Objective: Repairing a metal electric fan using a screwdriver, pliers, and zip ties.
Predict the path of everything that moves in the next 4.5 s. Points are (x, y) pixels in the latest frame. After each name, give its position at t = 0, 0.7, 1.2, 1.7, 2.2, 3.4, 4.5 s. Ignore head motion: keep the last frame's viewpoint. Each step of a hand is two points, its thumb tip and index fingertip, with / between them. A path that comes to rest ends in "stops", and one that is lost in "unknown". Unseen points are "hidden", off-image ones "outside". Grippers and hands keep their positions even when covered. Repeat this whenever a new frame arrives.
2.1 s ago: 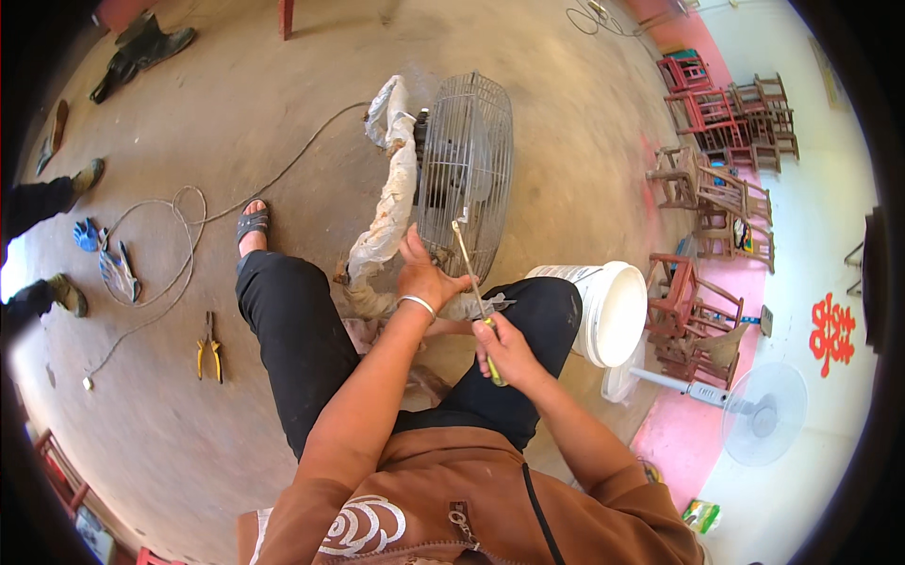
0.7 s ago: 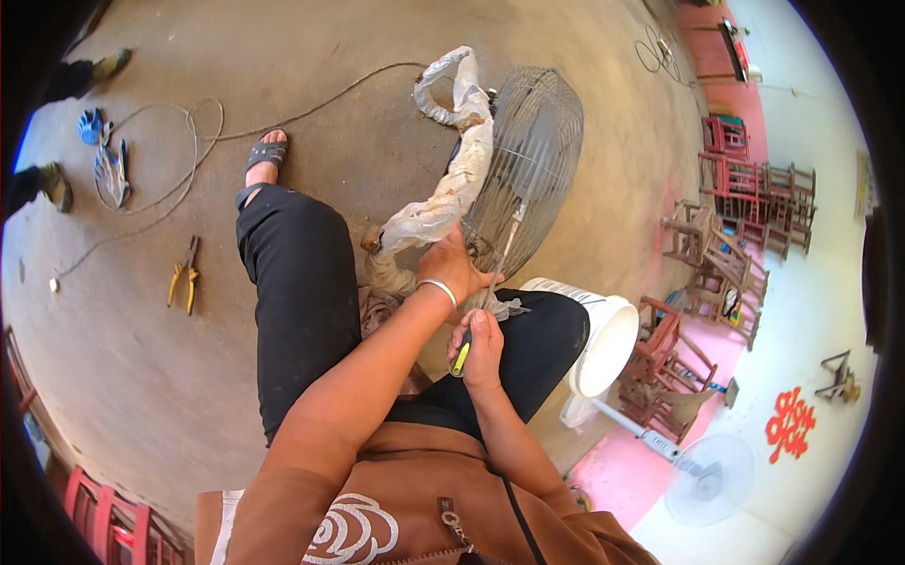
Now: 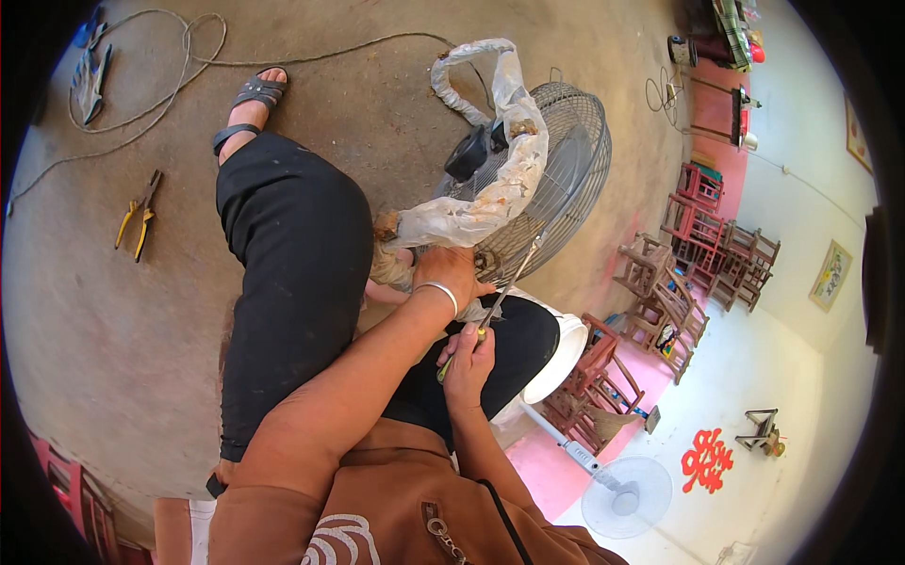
metal cage fan with white-wrapped stand: (534, 181) (528, 181) (518, 173) (517, 174) (518, 176) (523, 179) (514, 171)
yellow and black screwdriver: (492, 311) (484, 301) (475, 299) (586, 324) (613, 291) (572, 186) (534, 234)
left hand: (491, 290)/(457, 236) (481, 289)/(447, 214) (477, 272)/(446, 193) (475, 275)/(446, 193) (475, 276)/(446, 194) (474, 277)/(444, 193) (464, 259)/(445, 182)
right hand: (470, 324)/(461, 334) (460, 320)/(455, 325) (458, 308)/(450, 312) (584, 304)/(568, 315) (575, 314)/(580, 310) (542, 193)/(557, 198) (503, 242)/(524, 241)

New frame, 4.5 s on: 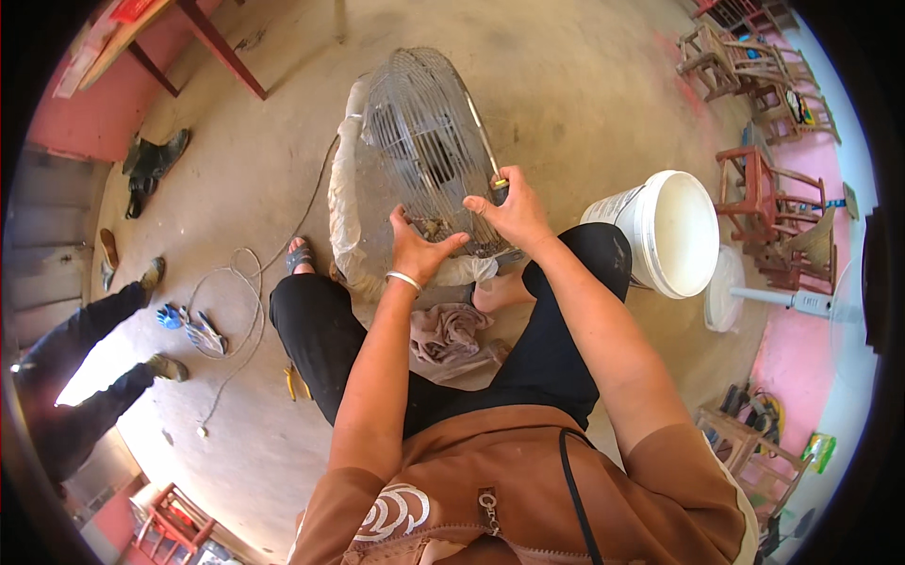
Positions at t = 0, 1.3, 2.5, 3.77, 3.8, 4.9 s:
metal cage fan with white-wrapped stand: (424, 153) (421, 164) (432, 150) (429, 159) (430, 159) (425, 171)
yellow and black screwdriver: (493, 167) (511, 169) (505, 263) (508, 244) (507, 244) (512, 271)
left hand: (466, 237)/(407, 206) (392, 106)/(365, 130) (412, 90)/(384, 108) (412, 106)/(405, 116) (415, 108)/(409, 117) (416, 127)/(406, 128)
right hand: (467, 202)/(504, 176) (476, 193)/(499, 167) (513, 276)/(502, 285) (515, 249)/(514, 264) (517, 250)/(516, 265) (518, 280)/(520, 297)

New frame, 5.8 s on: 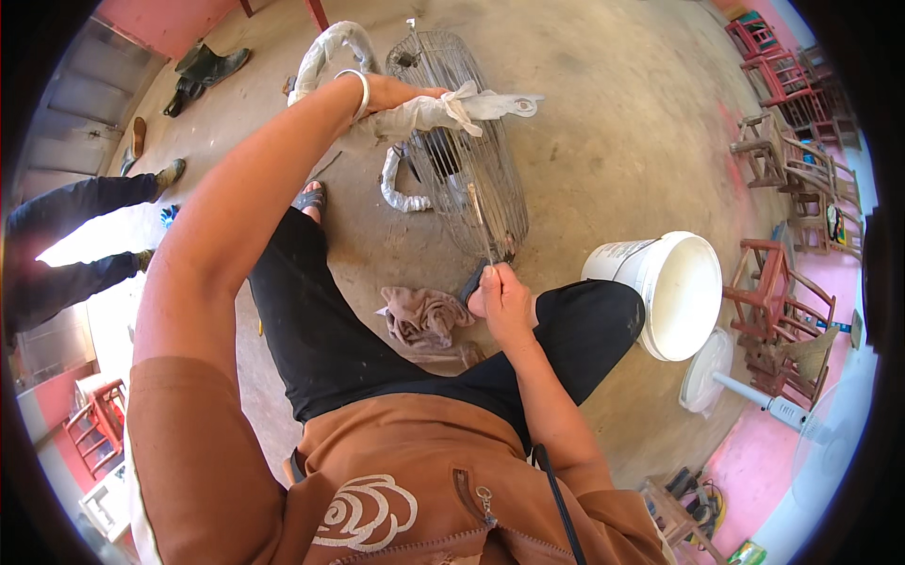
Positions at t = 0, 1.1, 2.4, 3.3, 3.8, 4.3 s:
yellow and black screwdriver: (493, 257) (525, 254) (492, 263) (515, 253) (534, 245) (527, 265)
left hand: (464, 96)/(423, 123) (451, 116)/(405, 127) (454, 107)/(418, 124) (459, 104)/(419, 117) (464, 105)/(410, 115) (448, 102)/(430, 98)
right hand: (484, 271)/(487, 285) (518, 267)/(514, 290) (487, 274)/(489, 288) (517, 259)/(523, 277) (534, 251)/(549, 272) (517, 268)/(531, 281)

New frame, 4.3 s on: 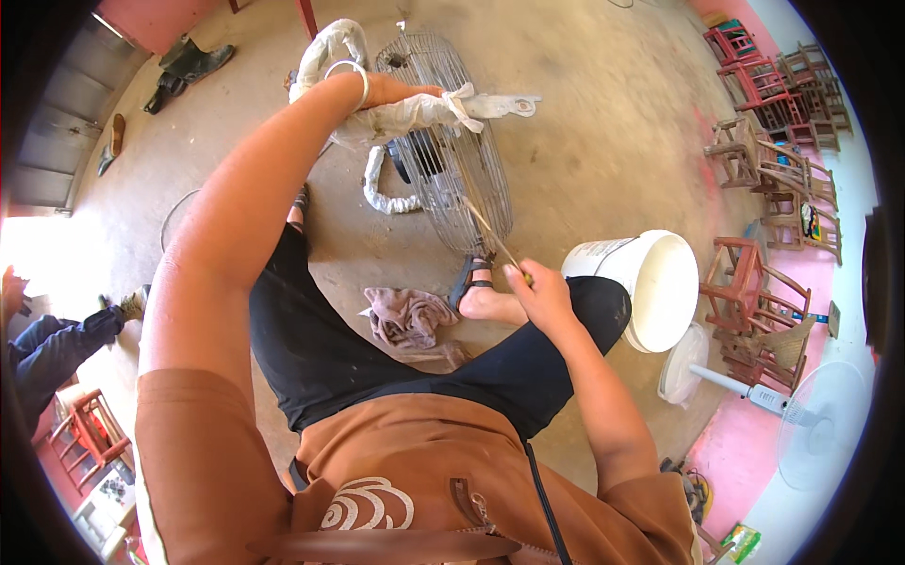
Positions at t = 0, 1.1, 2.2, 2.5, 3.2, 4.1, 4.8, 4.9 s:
metal cage fan with white-wrapped stand: (444, 144) (441, 140) (443, 110) (445, 110) (445, 112) (457, 98) stops
yellow and black screwdriver: (516, 264) hidden (513, 133) (536, 148) (517, 184) (507, 170) (515, 161) (518, 163)
left hand: (447, 104)/(425, 99) (428, 68)/(399, 77) (493, 173)/(416, 128) (495, 179)/(417, 136) (494, 161)/(413, 131) (500, 159)/(435, 135) (499, 156)/(443, 136) (499, 159)/(443, 138)
right hand: (507, 267)/(520, 279) (458, 192)/(515, 155) (470, 125)/(512, 113) (526, 142)/(526, 146) (512, 181)/(522, 201) (501, 172)/(494, 191) (511, 162)/(508, 177) (516, 163)/(515, 175)

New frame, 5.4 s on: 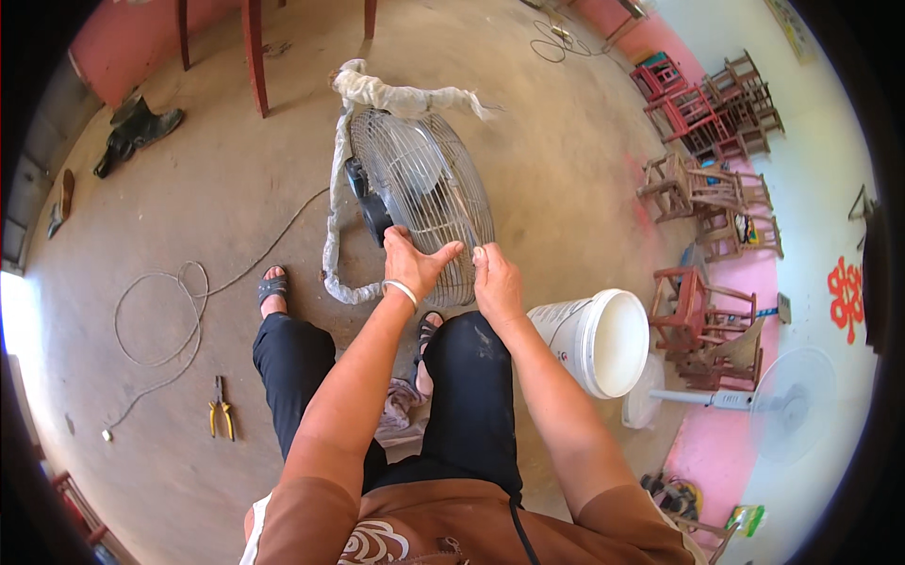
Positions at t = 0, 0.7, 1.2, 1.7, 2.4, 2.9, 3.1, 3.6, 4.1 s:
yellow and black screwdriver: (477, 247) (493, 273) (493, 280) (495, 286) (477, 281) (478, 279) (477, 274) (480, 279) (494, 284)
left hand: (457, 249)/(401, 233) (453, 260)/(399, 243) (452, 262)/(397, 243) (451, 266)/(399, 245) (450, 270)/(396, 247) (451, 266)/(395, 248) (451, 264)/(397, 245) (449, 267)/(394, 246) (454, 271)/(400, 250)
right hand: (479, 251)/(481, 258) (489, 282)/(494, 290) (490, 294)/(500, 305) (494, 297)/(506, 310) (471, 289)/(485, 292) (472, 294)/(488, 299) (470, 289)/(484, 292) (475, 293)/(488, 301) (489, 305)/(506, 314)

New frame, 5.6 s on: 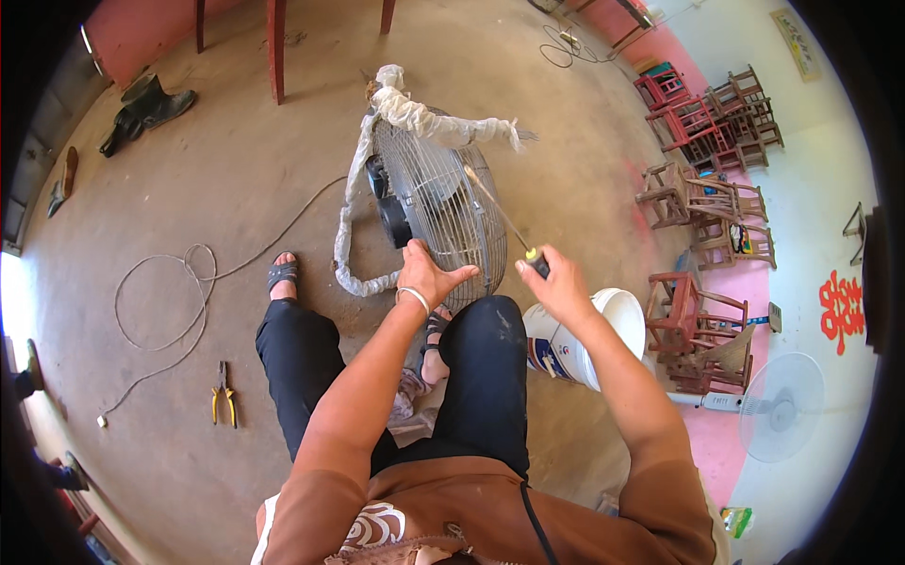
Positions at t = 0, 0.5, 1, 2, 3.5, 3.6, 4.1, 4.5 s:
yellow and black screwdriver: (520, 240) (512, 287) (508, 287) (507, 286) (545, 190) (534, 215) (543, 224) (539, 212)
right hand: (521, 270)/(536, 268) (513, 314)/(526, 314) (510, 313)/(524, 316) (513, 320)/(525, 310) (558, 214)/(586, 212) (545, 239)/(569, 237) (545, 244)/(567, 251) (554, 235)/(579, 232)

